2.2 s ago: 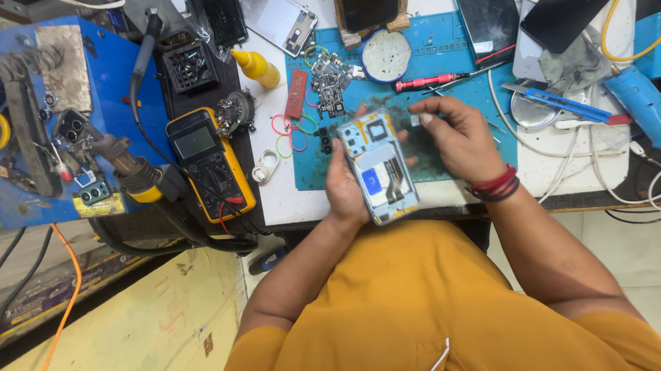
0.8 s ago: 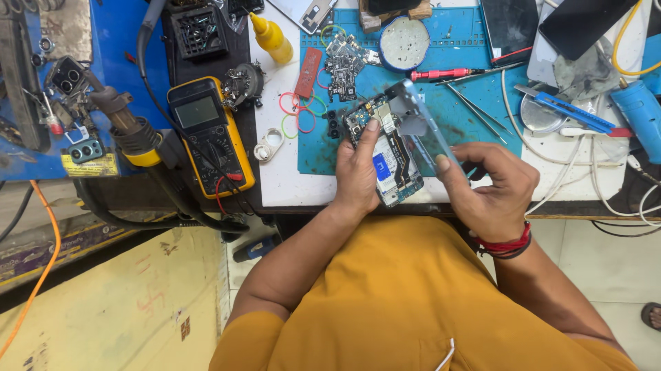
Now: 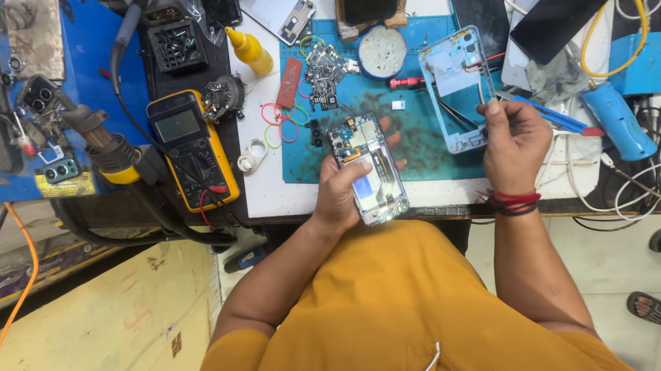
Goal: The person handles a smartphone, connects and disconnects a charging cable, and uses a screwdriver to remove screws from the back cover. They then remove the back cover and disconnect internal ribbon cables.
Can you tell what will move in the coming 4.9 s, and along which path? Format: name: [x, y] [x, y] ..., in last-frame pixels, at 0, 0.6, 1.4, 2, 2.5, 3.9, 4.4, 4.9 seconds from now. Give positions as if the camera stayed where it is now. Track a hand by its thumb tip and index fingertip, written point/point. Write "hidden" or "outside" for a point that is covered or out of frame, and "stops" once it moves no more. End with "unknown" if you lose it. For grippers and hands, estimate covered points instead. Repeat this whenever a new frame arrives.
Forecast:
opened smartphone with exposed battery: [369, 170] [391, 191] [391, 194] [402, 195] [402, 195] [394, 164] [398, 171] [396, 180]
left hand: [368, 163]/[378, 122] [394, 195]/[403, 164] [399, 197]/[407, 161] [404, 203]/[415, 161] [406, 203]/[410, 162] [388, 166]/[410, 120] [380, 147]/[403, 119] [387, 220]/[374, 193]
right hand: [491, 101]/[491, 103] [411, 152]/[404, 133] [403, 170]/[405, 135] [409, 191]/[412, 179] [412, 178]/[421, 171] [437, 137]/[451, 129] [427, 191]/[439, 180] [419, 201]/[423, 188]

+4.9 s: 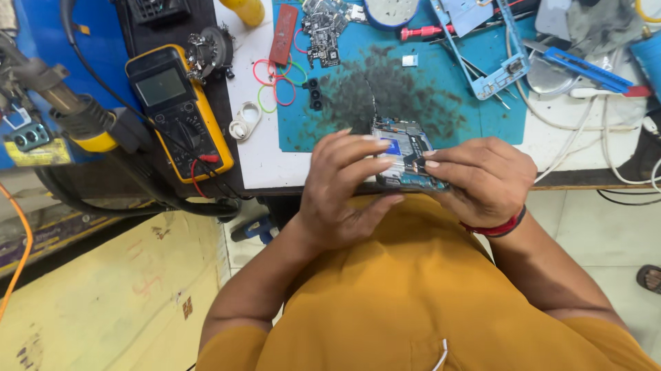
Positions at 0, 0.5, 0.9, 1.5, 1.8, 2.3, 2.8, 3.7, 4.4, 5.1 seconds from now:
left hand: [393, 199]/[379, 169] [396, 191]/[413, 184] [394, 190]/[411, 182] [397, 190]/[412, 183] [396, 190]/[412, 184] [398, 191]/[411, 183] [395, 195]/[411, 185] [395, 195]/[411, 186] [392, 203]/[408, 191] [395, 206]/[407, 197]
right hand: [429, 177]/[435, 164] [447, 177]/[451, 159] [441, 180]/[436, 165] [442, 182]/[439, 168] [445, 185]/[440, 174] [442, 190]/[448, 182] [440, 183]/[449, 174] [441, 176]/[450, 163] [435, 207]/[448, 184] [431, 201]/[425, 199]

